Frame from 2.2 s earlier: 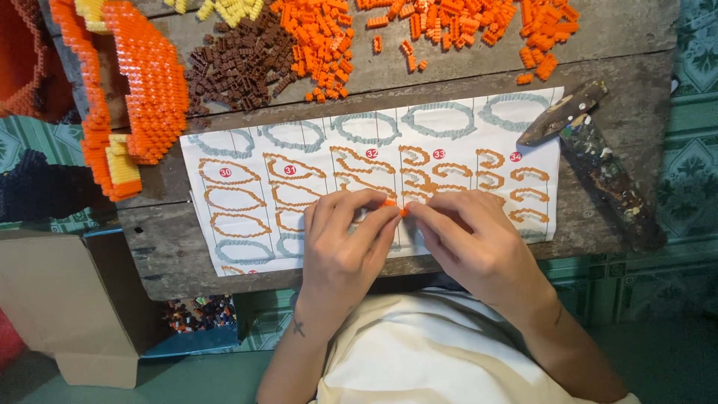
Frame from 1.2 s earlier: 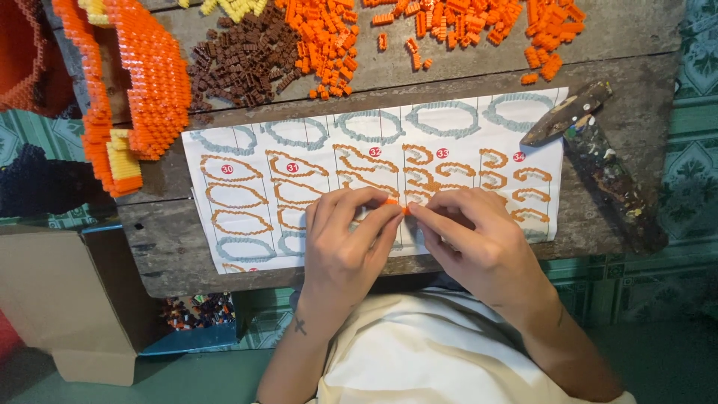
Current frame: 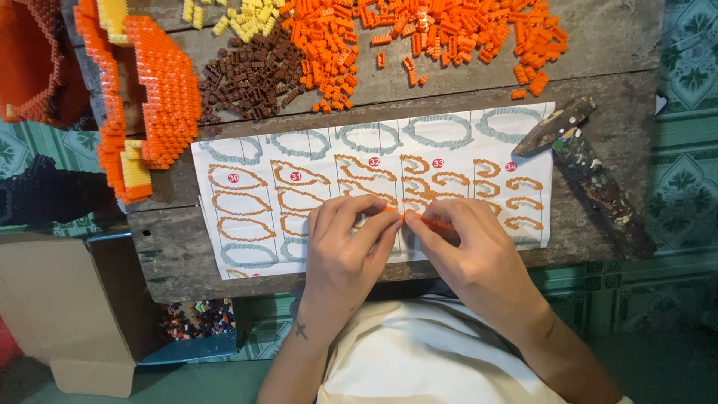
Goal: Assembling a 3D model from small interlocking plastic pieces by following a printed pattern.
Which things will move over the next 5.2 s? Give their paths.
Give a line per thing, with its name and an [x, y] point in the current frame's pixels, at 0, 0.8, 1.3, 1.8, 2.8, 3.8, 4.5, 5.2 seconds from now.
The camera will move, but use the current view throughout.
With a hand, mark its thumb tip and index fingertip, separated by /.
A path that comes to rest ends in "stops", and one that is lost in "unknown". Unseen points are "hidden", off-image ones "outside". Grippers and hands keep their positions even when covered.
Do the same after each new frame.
right hand: [426, 243]/[406, 218] [454, 240]/[451, 214] [452, 235]/[449, 217] [471, 247]/[467, 218] [450, 251]/[444, 239] [429, 240]/[423, 208] [424, 235]/[421, 200] [444, 236]/[442, 211]

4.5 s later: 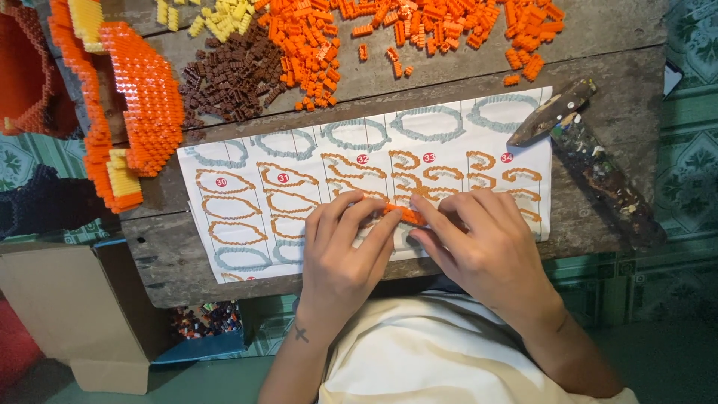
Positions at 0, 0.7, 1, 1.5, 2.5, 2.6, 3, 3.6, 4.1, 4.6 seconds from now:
small orange brick: hidden hidden hidden hidden [412, 149] [413, 152] [417, 162] stops
small orange brick: hidden hidden hidden [427, 36] [448, 128] [445, 136] [433, 164] [422, 164] stops
left hand: [389, 235]/[397, 210] [390, 234]/[396, 212] [381, 227]/[384, 205] [378, 73]/[374, 58] [400, 166]/[409, 143] [408, 181]/[406, 163] [403, 166]/[406, 155] [409, 165]/[403, 160] stops
right hand: [418, 233]/[414, 198] [439, 234]/[435, 209] [469, 158]/[461, 136] [435, 48]/[444, 34] [442, 136]/[437, 120] [442, 166]/[437, 151] [449, 174]/[440, 163] [432, 160]/[425, 164] [429, 100]/[420, 85] [462, 161]/[461, 155]

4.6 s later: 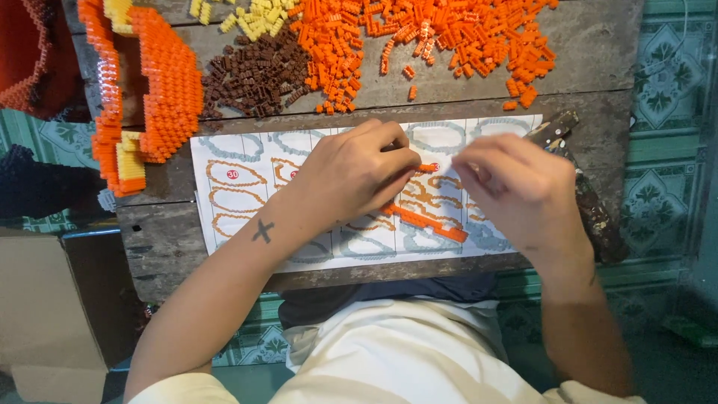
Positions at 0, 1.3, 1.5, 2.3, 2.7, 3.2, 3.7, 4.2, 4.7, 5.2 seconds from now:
long orange brick strip: [421, 221] [421, 221] [421, 221] [421, 221] [421, 221] [420, 229] [425, 234] [423, 247] [425, 255] [428, 250]
small orange brick: [423, 168] [426, 177] [427, 177] [426, 179] [440, 185] [435, 238] [447, 237] [459, 237] [473, 236] [430, 244]
small orange brick: [431, 168] [433, 178] [433, 179] [432, 180] [451, 189] hidden hidden hidden hidden hidden
small orange brick: hidden [439, 179] [440, 179] [456, 188] [464, 192] hidden hidden hidden hidden hidden
left hand: [410, 169]/[408, 162] [407, 178]/[413, 173] [408, 178]/[414, 174] [404, 184]/[415, 176] [374, 176]/[382, 164] [389, 230]/[384, 218] [392, 235]/[397, 208] [410, 255]/[410, 230] [412, 263]/[412, 239] [415, 264]/[413, 250]
right hand: [461, 168]/[462, 161] [443, 193]/[446, 187] [443, 192]/[445, 186] [438, 197]/[437, 186] [457, 202]/[449, 184] [448, 247]/[443, 230] [446, 253]/[443, 234] [446, 266]/[447, 246] [477, 252]/[486, 229] [447, 260]/[449, 241]

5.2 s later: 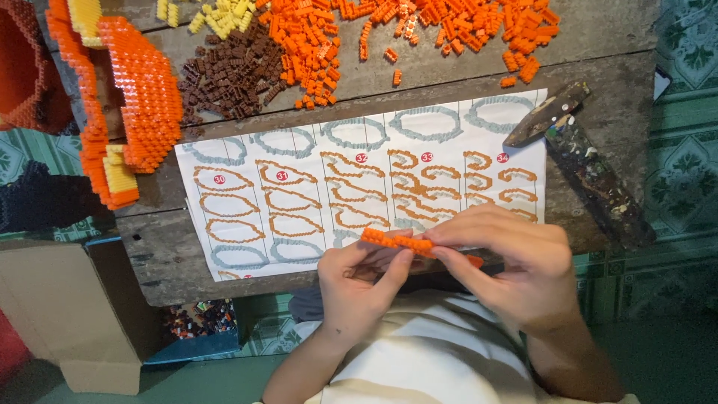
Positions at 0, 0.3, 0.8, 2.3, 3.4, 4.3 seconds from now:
long orange brick strip: [422, 246] [419, 245] [416, 244] [416, 244] [412, 241] [420, 202]
left hand: [408, 261]/[407, 246] [407, 260]/[406, 247] [407, 259]/[405, 245] [409, 258]/[411, 240] [395, 252]/[393, 239] [416, 232]/[413, 199]
right hand: [439, 259]/[439, 240] [424, 256]/[429, 241] [424, 255]/[425, 240] [430, 264]/[433, 249] [469, 239]/[450, 230] [436, 219]/[434, 204]

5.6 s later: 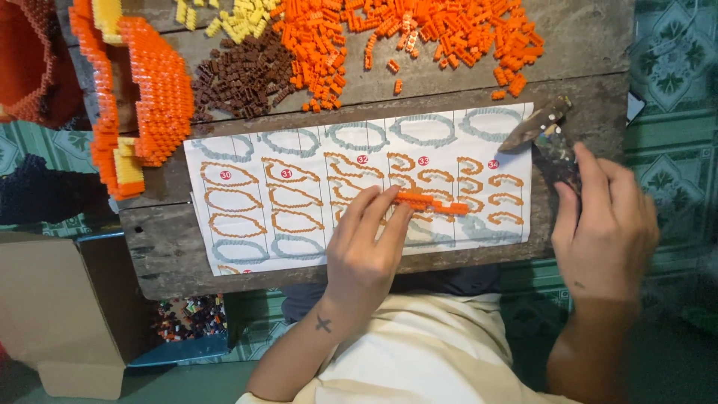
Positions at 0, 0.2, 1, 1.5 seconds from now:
paint-spattered hammer: [558, 157] [545, 214] [458, 226] [445, 226]
right hand: [569, 190]/[579, 147] [536, 234]/[536, 198] [479, 251]/[468, 211] [461, 247]/[449, 206]

